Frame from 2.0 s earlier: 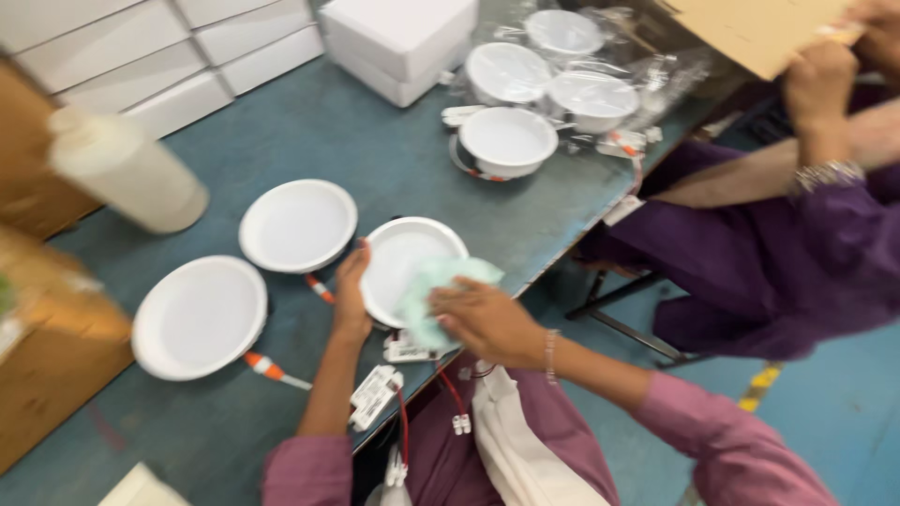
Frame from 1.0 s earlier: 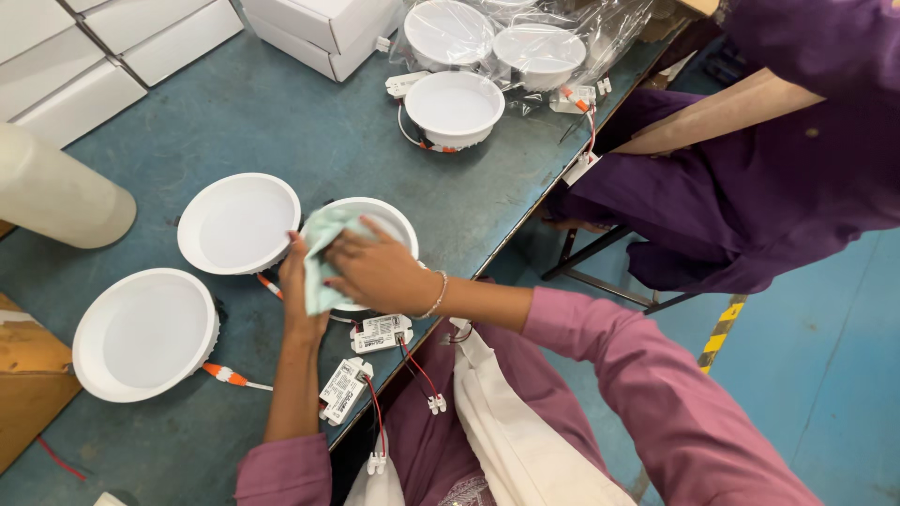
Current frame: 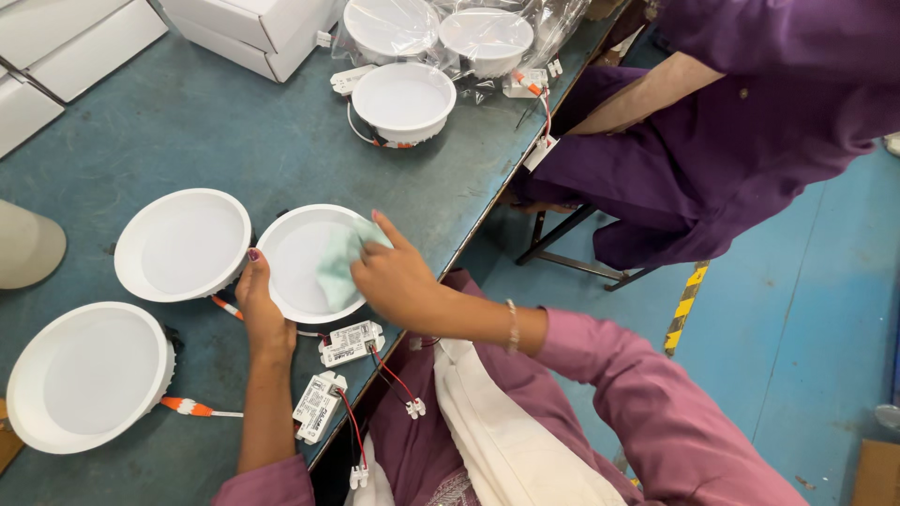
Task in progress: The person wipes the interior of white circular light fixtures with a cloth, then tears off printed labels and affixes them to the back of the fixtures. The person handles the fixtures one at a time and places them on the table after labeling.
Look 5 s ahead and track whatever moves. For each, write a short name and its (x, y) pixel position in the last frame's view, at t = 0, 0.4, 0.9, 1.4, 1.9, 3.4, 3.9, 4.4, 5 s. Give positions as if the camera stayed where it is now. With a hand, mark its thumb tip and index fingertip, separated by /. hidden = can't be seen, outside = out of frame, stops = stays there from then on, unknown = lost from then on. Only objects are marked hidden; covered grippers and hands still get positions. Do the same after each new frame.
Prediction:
mint green cloth: (347, 260) (318, 317) (340, 231) (282, 272) (335, 215) (530, 256) (587, 256) (502, 243) (514, 266)
white round light fixture: (316, 263) (325, 256) (317, 259) (327, 251) (320, 253) (371, 208) (400, 194) stops
white round light fixture: (183, 245) (183, 245) (183, 245) (183, 245) (183, 245) (183, 245) (183, 245) (226, 234) (256, 225)
left hand: (251, 251)/(280, 240) (266, 252)/(278, 238) (263, 239)/(286, 226) (241, 239)/(290, 225) (268, 238)/(293, 227) (321, 194)/(335, 190) (340, 180)/(314, 170) (263, 238)/(221, 277) (232, 244)/(242, 247)
right hand: (369, 280)/(366, 270) (348, 325)/(317, 310) (374, 228)/(331, 223) (300, 305)/(276, 274) (359, 233)/(338, 206) (556, 251)/(536, 231) (648, 249)/(598, 230) (553, 236)/(504, 210) (539, 255)/(511, 236)

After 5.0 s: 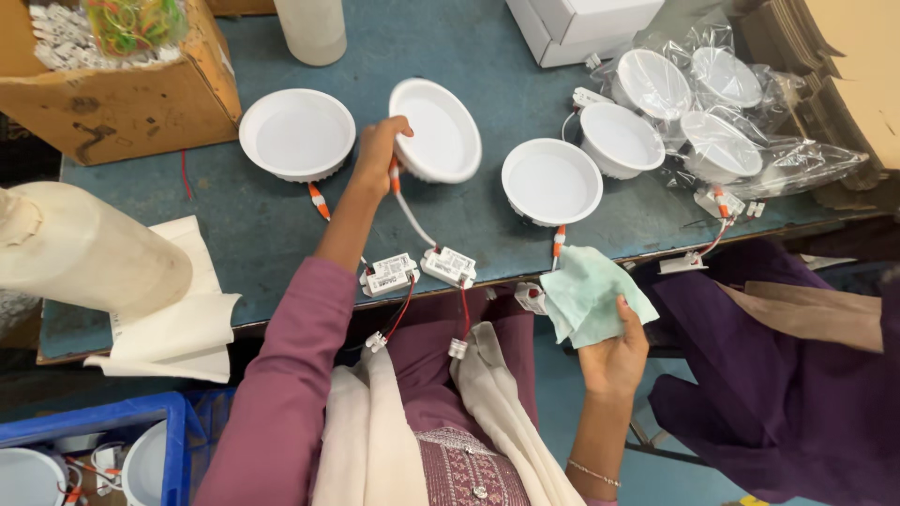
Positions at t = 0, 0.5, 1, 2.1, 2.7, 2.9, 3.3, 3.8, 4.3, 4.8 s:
mint green cloth: (592, 295) (438, 171) (470, 164) (455, 176) (417, 194) (455, 179) (426, 211) (403, 144) (454, 186) (411, 136)
white round light fixture: (435, 131) (438, 195) (431, 203) (433, 199) (435, 201) (431, 199) (432, 197) (411, 192) (399, 179) (407, 184)
left hand: (407, 131)/(406, 139) (396, 168)/(401, 164) (384, 165)/(398, 152) (383, 164)/(394, 149) (386, 164)/(396, 149) (387, 163)/(396, 149) (377, 156)/(393, 149) (383, 159)/(390, 145) (378, 145)/(389, 137) (369, 147)/(389, 140)
right hand: (621, 300)/(606, 274) (405, 208)/(422, 169) (440, 222)/(448, 193) (420, 206)/(440, 180) (386, 230)/(396, 221) (421, 217)/(432, 182) (406, 247)/(409, 221) (418, 182)/(414, 173) (463, 186)/(459, 168) (425, 158)/(422, 138)

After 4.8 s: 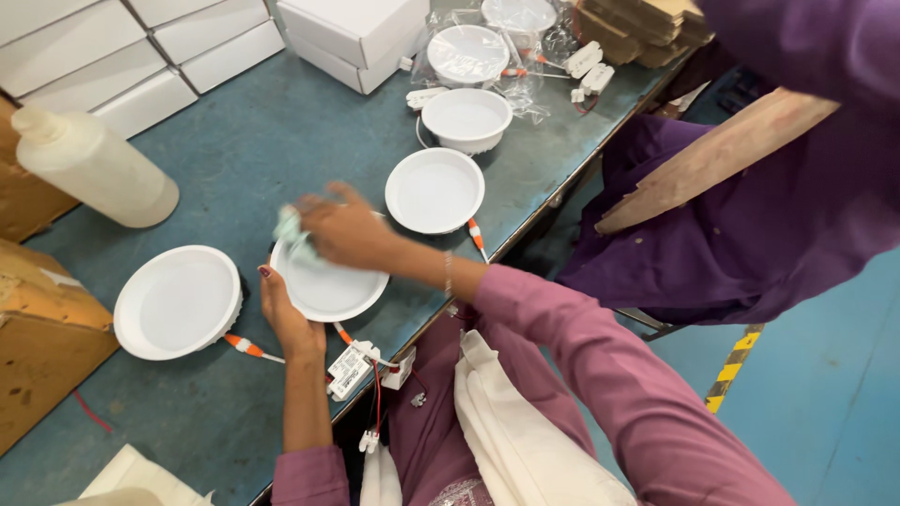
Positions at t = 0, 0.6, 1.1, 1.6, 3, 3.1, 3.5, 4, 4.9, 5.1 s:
mint green cloth: (297, 233) (299, 245) (306, 271) (361, 260) (302, 253) (303, 237) (386, 246) (538, 268) (516, 281) (511, 294)
white round light fixture: (329, 267) (334, 261) (337, 264) (333, 270) (362, 261) (361, 264) (345, 268) (334, 231) (348, 226) (348, 226)
white round light fixture: (177, 302) (177, 302) (177, 302) (177, 302) (177, 302) (177, 302) (177, 302) (177, 302) (204, 302) (201, 294)
left hand: (264, 271)/(280, 250) (255, 271)/(283, 245) (267, 270)/(292, 257) (267, 268)/(288, 251) (264, 282)/(295, 257) (273, 276)/(292, 259) (295, 281)/(289, 258) (291, 253)/(286, 244) (179, 344)/(160, 353) (173, 336)/(159, 338)
right hand: (322, 243)/(308, 229) (289, 293)/(285, 265) (315, 329)/(296, 298) (387, 301)/(372, 274) (299, 316)/(290, 266) (299, 298)/(295, 244) (388, 284)/(383, 254) (568, 271)/(543, 258) (540, 270)/(517, 257) (521, 282)/(506, 261)

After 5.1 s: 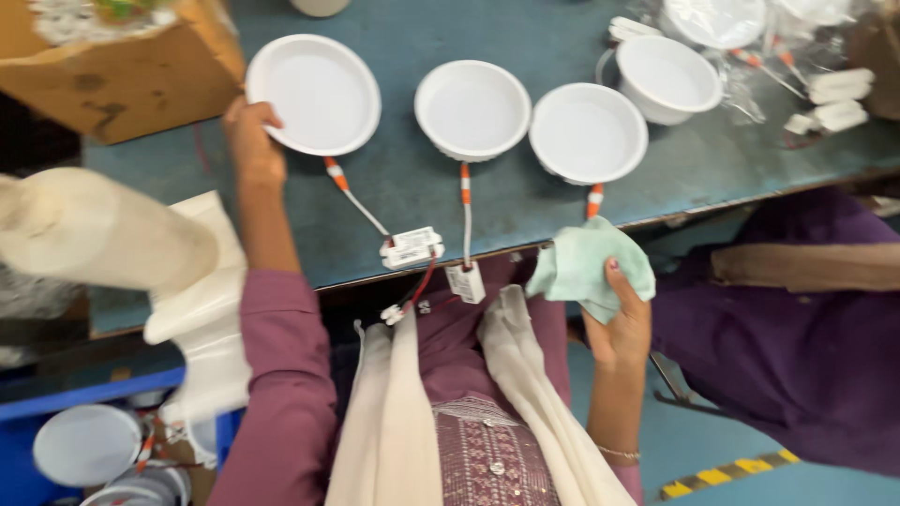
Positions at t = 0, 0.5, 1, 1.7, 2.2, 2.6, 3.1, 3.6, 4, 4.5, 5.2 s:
mint green cloth: (591, 268) (355, 155) (372, 169) (386, 147) (349, 204) (335, 204) (314, 159) (371, 124) (355, 104) (386, 130) (359, 111)
white round light fixture: (312, 94) (319, 165) (321, 173) (330, 169) (325, 161) (323, 167) (325, 165) (327, 172) (339, 170) (349, 183) (350, 179)
left hand: (271, 118)/(259, 112) (286, 146)/(289, 133) (289, 156)/(297, 141) (291, 152)/(303, 142) (286, 150)/(302, 136) (289, 154)/(302, 142) (289, 154)/(305, 142) (296, 156)/(307, 143) (308, 161)/(305, 143) (319, 174)/(316, 156) (303, 156)/(320, 152)
right hand: (609, 264)/(606, 235) (316, 193)/(349, 160) (342, 221)/(353, 179) (373, 200)/(383, 173) (331, 237)/(339, 217) (324, 246)/(325, 211) (301, 226)/(307, 195) (349, 183)/(360, 131) (340, 173)/(336, 124) (374, 179)/(373, 135) (351, 164)/(333, 124)

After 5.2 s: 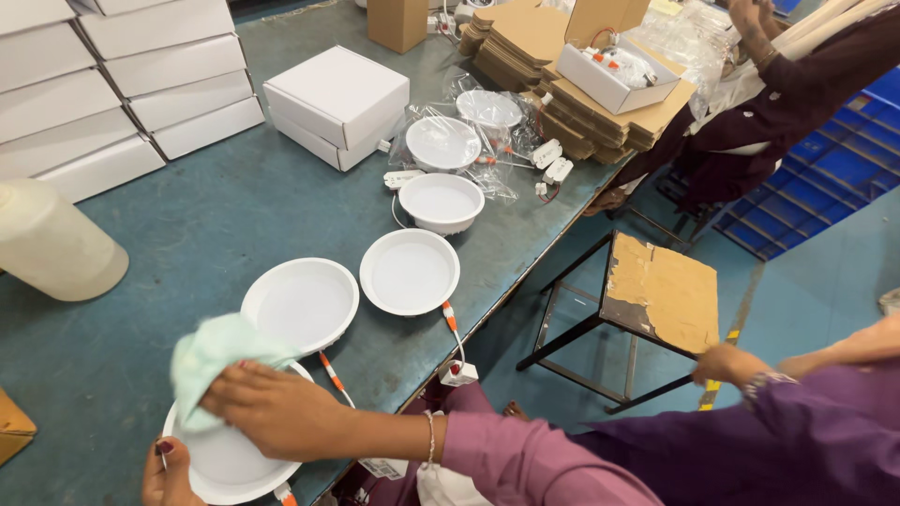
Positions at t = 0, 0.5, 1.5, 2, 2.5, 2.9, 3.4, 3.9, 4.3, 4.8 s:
mint green cloth: (225, 365) (238, 348) (238, 472) (289, 380) (285, 413) (271, 371) (213, 449) (282, 436) (210, 471) (280, 449)
left hand: (167, 437)/(185, 417) (147, 444)/(183, 410) (143, 458)/(182, 414) (157, 455)/(177, 423) (161, 456)/(179, 426) (164, 450)/(180, 424) (152, 451)/(184, 421) (156, 449)/(176, 420) (143, 447)/(171, 430) (152, 445)/(170, 424)
right hand: (237, 423)/(200, 395) (222, 410)/(203, 371) outside (332, 433)/(287, 409) (314, 467)/(280, 430) (272, 441)/(262, 385) outside/(205, 494) outside/(269, 453) outside/(190, 493) outside/(267, 474)

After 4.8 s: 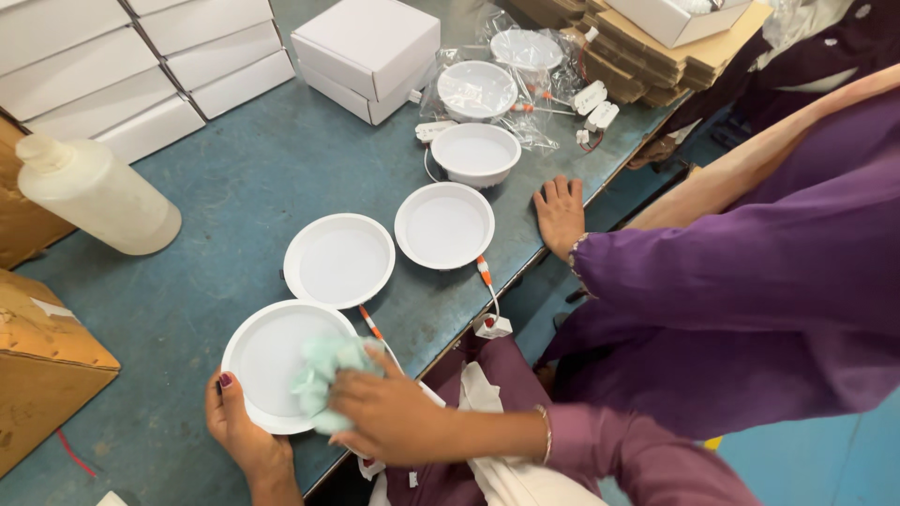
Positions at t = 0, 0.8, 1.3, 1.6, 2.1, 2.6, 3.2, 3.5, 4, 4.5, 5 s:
mint green cloth: (335, 379) (321, 394) (270, 342) (319, 402) (277, 334) (441, 361) (393, 485) (393, 482) (458, 317) (501, 186) (527, 185)
white round light fixture: (292, 365) (291, 367) (284, 369) (289, 362) (269, 365) (274, 419) (180, 399) (184, 367) (186, 365) (161, 371) (161, 371)
white round light fixture: (475, 153) (475, 153) (475, 153) (475, 153) (475, 153) (475, 153) (475, 153) (475, 153) (475, 153) (473, 149) (506, 140)
left hand: (224, 379)/(237, 362) (237, 380)/(234, 369) (226, 378)/(231, 369) (220, 376)/(234, 361) (238, 380)/(220, 364) (227, 432)/(234, 407) (115, 456)/(134, 399) (127, 400)/(132, 391) (141, 390)/(116, 388) (163, 445)/(136, 439) (149, 484)/(129, 482)
right hand: (338, 440)/(326, 401) (326, 430)/(321, 403) (292, 369)/(266, 343) (330, 418)/(322, 400) (305, 365)/(289, 330) (462, 346)/(444, 348) (367, 497)/(346, 466) (351, 479)/(335, 462) (464, 283)/(457, 276) (497, 150)/(497, 146) (523, 160)/(520, 155)

